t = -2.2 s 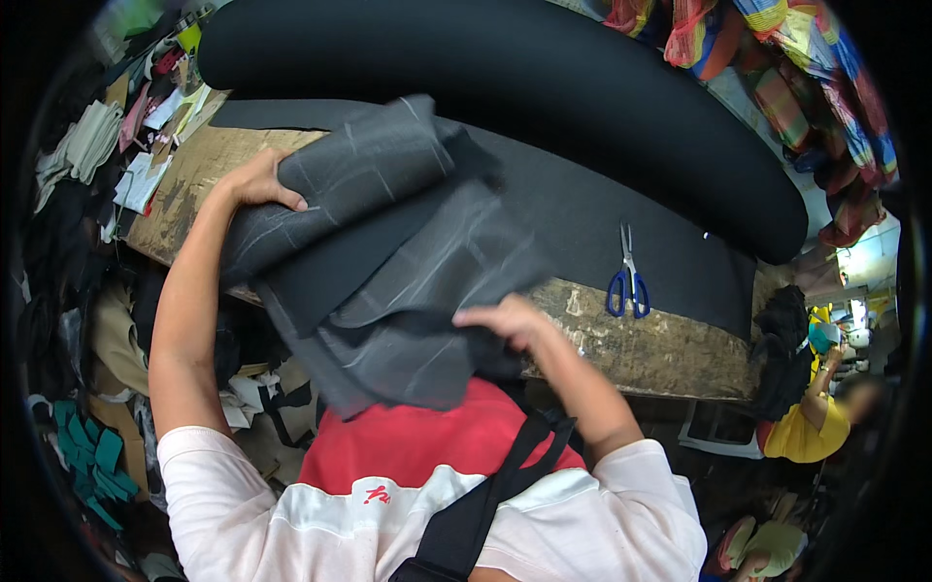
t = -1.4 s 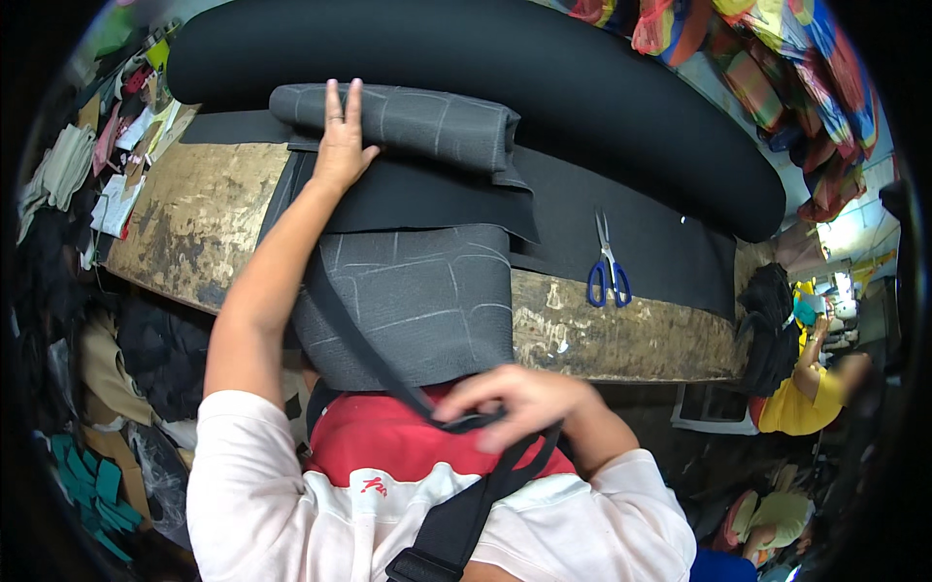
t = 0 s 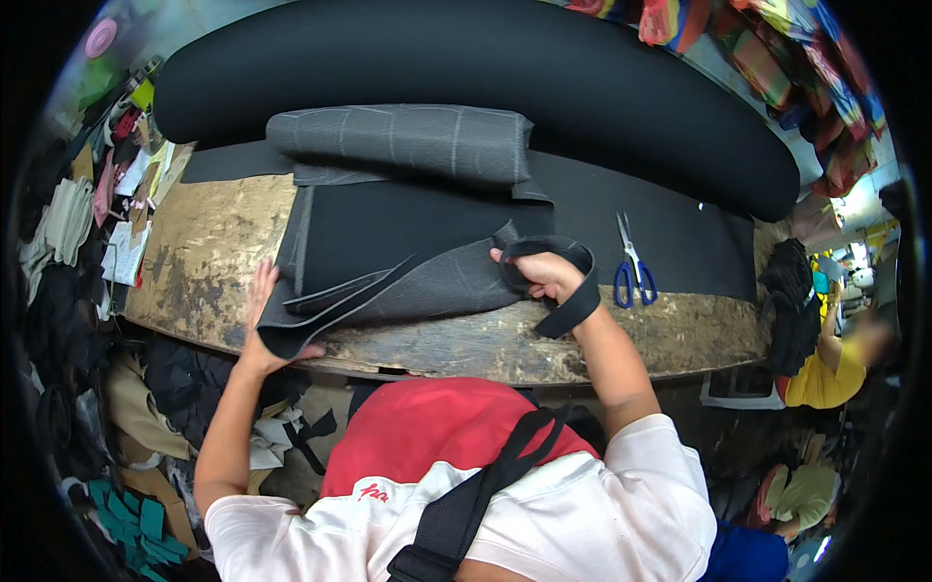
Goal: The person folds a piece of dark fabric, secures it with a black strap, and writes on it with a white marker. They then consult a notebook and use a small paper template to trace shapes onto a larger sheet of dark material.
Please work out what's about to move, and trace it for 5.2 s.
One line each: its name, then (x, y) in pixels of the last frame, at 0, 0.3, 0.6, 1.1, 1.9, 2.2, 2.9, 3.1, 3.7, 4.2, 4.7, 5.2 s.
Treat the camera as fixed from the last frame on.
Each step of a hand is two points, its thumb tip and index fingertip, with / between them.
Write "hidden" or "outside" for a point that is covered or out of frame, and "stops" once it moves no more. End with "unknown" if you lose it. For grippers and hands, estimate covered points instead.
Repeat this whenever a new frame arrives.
dark grey chalk-marked fabric: (405, 218) (412, 211) (418, 200) (401, 197) (422, 178) (419, 173) (434, 173) (398, 136) (331, 182) (467, 313) (491, 301) (490, 308)
black fabric strap: (582, 288) (589, 300) (571, 369) (529, 338) (529, 338) (529, 338) (539, 303) (619, 259) (565, 191) (519, 321) (512, 272) (514, 283)
left hand: (318, 348)/(276, 267) (340, 255)/(323, 259) (343, 249)/(322, 253) (402, 310)/(402, 239) (385, 153)/(416, 99) (393, 143)/(417, 99) (400, 215)/(408, 108) (306, 212)/(321, 120) (349, 217)/(385, 176) (489, 304)/(474, 224) (510, 313)/(496, 247) (515, 271)/(520, 261)
right hand: (491, 250)/(497, 270) (503, 243)/(515, 261) (495, 303)/(498, 277) (459, 262)/(443, 243) (463, 224)/(440, 193) (465, 215)/(443, 190) (570, 201)/(544, 138) (685, 168)/(680, 154) (571, 209)/(568, 197) (535, 318)/(551, 302) (498, 212)/(491, 189) (463, 212)/(477, 210)

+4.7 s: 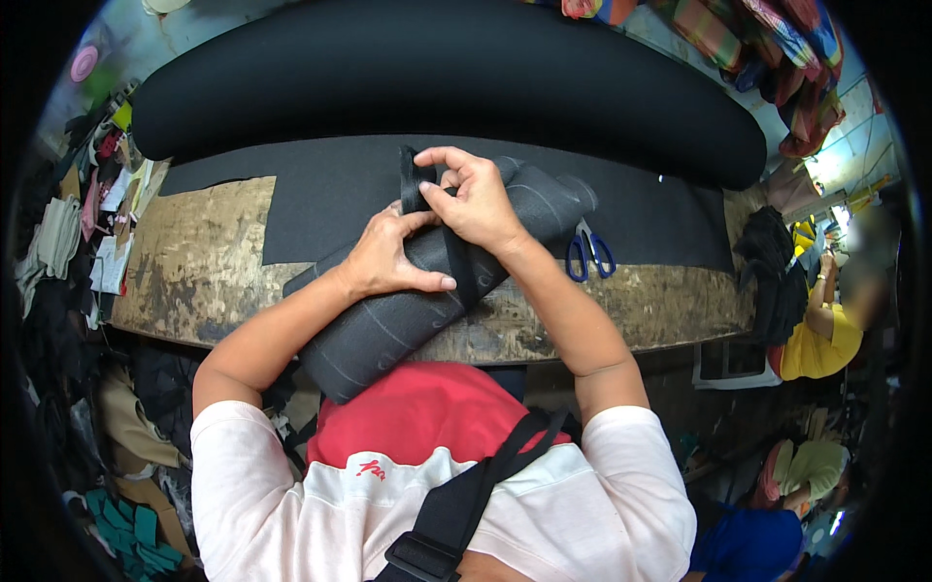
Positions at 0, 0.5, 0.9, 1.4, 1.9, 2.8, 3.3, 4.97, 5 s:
dark grey chalk-marked fabric: (430, 276) (428, 284) (429, 269) (447, 236) (436, 261) (445, 286) (432, 307) (384, 320) (381, 320)
black fabric strap: (449, 247) (451, 258) (440, 249) (433, 249) (437, 253) (444, 308) (449, 304) (401, 316) (397, 315)
left hand: (446, 286)/(433, 225) (449, 245)/(454, 236) (431, 232)/(441, 233) (436, 244)/(443, 237) (436, 256)/(461, 238) (436, 300)/(443, 293) (440, 302)/(451, 294) (400, 281)/(408, 275) (393, 281)/(400, 270)
right hand: (425, 188)/(417, 168) (388, 189)/(410, 190) (466, 240)/(456, 234) (439, 261)/(467, 249) (457, 243)/(470, 234) (468, 332)/(482, 335) (474, 320)/(482, 315) (448, 324)/(466, 337) (443, 317)/(460, 334)

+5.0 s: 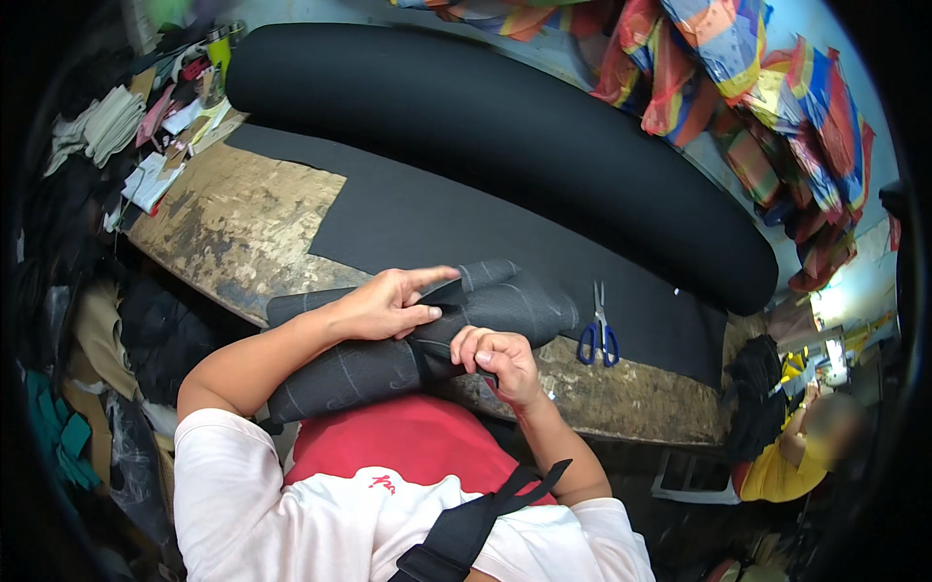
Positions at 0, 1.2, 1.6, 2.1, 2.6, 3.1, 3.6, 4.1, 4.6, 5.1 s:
dark grey chalk-marked fabric: (415, 342) (381, 345) (376, 340) (383, 338) (376, 327) (389, 322) (391, 266) (397, 226) (396, 231) (400, 235)
black fabric strap: (430, 342) (417, 336) (406, 329) (408, 304) (408, 346) (421, 295) (398, 185) stops
left hand: (440, 312)/(446, 304) (420, 302)/(404, 326) (415, 296)/(416, 308) (418, 281)/(410, 292) (400, 345)/(402, 335) (368, 310)/(354, 302) (200, 172)/(192, 173) (192, 165)/(188, 171) (201, 152)/(195, 156) (184, 150)/(178, 154)
right hand: (477, 355)/(485, 374) (432, 307)/(427, 294) (407, 319)/(416, 310) (408, 317)/(401, 299) (424, 337)/(409, 342) (456, 286)/(440, 280) (413, 220)/(431, 191) (388, 169)/(426, 184) (397, 165)/(423, 181) (398, 166)/(428, 189)

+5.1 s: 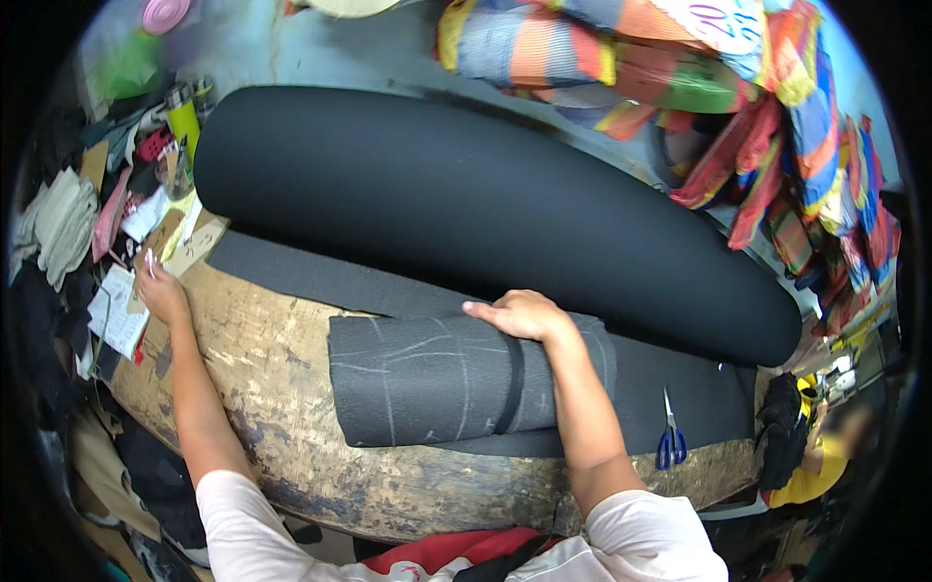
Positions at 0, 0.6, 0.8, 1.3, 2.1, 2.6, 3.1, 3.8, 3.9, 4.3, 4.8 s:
dark grey chalk-marked fabric: (466, 378) (457, 376) (499, 403) (616, 403) (620, 410) (616, 442) (608, 445) (686, 466) (688, 471) (665, 458) (662, 460)
black fabric strap: (517, 378) (502, 388) (550, 426) (625, 401) (624, 402) (611, 411) (629, 434) (662, 533) (665, 533) (652, 515) (653, 517)
white chalk marker: (150, 263) (250, 348) (263, 386) (637, 392) (679, 368) (684, 442) (708, 412) (674, 481) (671, 492) (683, 470) (687, 473)
left hand: (155, 263)/(148, 266) (250, 349)/(258, 344) (269, 397)/(275, 378) (635, 408)/(629, 394) (598, 350)/(601, 331) (596, 478)/(611, 438) (535, 440)/(469, 394) (721, 404)/(730, 361) (724, 409)/(733, 368) (698, 379)/(708, 341) (686, 393)/(696, 342)
right hand: (465, 307)/(495, 322) (577, 343)/(598, 320) (642, 366)/(652, 347) (688, 394)/(723, 376) (671, 378)/(671, 356) (695, 443)/(691, 434) (709, 421)/(711, 410) (675, 482)/(689, 484) (671, 488)/(686, 487) (677, 468)/(688, 465) (681, 470)/(691, 469)

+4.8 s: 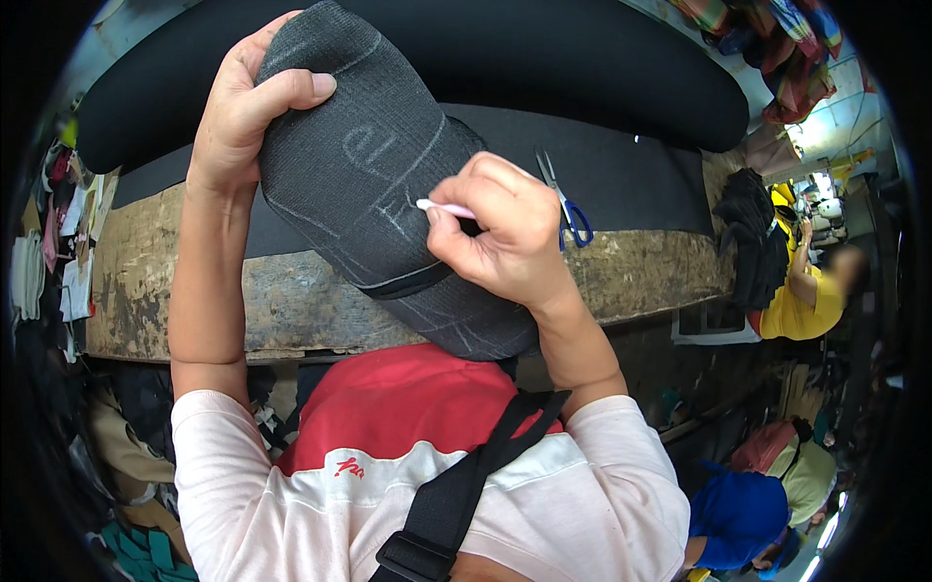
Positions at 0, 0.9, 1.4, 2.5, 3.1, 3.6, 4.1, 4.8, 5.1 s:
dark grey chalk-marked fabric: (386, 189) (383, 200) (391, 204) (388, 208) (382, 214) (380, 221) (370, 176) (383, 154) (411, 150)
black fabric strap: (411, 282) (422, 290) (424, 285) (433, 276) (435, 264) (437, 259) (467, 268) (364, 214) (439, 234)
white chalk marker: (444, 208) (444, 202) (452, 190) (432, 165) (431, 156) (434, 155) (499, 105) (418, 129) (464, 110)
left hand: (315, 82)/(345, 32) (297, 98)/(325, 48) (282, 110)/(317, 51) (276, 122)/(301, 70) (259, 137)/(283, 80) (251, 145)/(276, 87) (213, 143)/(223, 58) (372, 9)/(372, 1) (378, 19)/outside
right hand: (435, 205)/(438, 198) (436, 206)/(433, 199) (438, 193)/(441, 192) (438, 177)/(441, 173) (425, 164)/(423, 162) (427, 161)/(423, 160) (487, 103)/(479, 89) (414, 127)/(416, 104) (452, 102)/(452, 90)

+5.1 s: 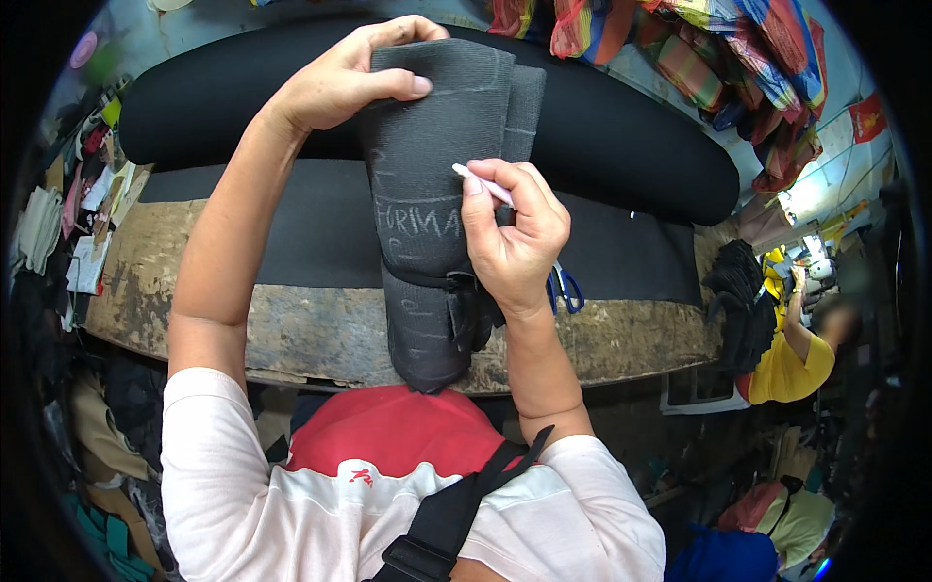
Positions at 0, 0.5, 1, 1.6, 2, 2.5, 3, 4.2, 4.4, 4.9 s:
dark grey chalk-marked fabric: (437, 211) (432, 228) (435, 226) (435, 226) (441, 225) (443, 225) (443, 225) (455, 235) (451, 232) (447, 231)
black fabric strap: (451, 284) (444, 277) (455, 284) (457, 285) (468, 285) (469, 289) (461, 284) (494, 315) (495, 313) (499, 305)
white chalk marker: (484, 185) (482, 240) (469, 177) (479, 185) (489, 158) (500, 193) (506, 191) (487, 177) (500, 181) (511, 176)
left hand: (426, 99)/(439, 61) (450, 125)/(442, 112) (467, 117)/(453, 120) (465, 119)/(457, 120) (471, 120)/(461, 125) (468, 129)/(453, 136) (464, 73)/(457, 98) (538, 103)/(527, 129) (530, 103)/(524, 126) (507, 95)/(508, 118)
right hand: (475, 177)/(477, 167) (475, 231)/(476, 226) (466, 173)/(465, 166) (473, 175)/(471, 171) (480, 155)/(483, 148) (491, 189)/(495, 185) (498, 186)/(498, 173) (500, 181)/(502, 177) (494, 185)/(503, 179) (505, 173)/(509, 168)

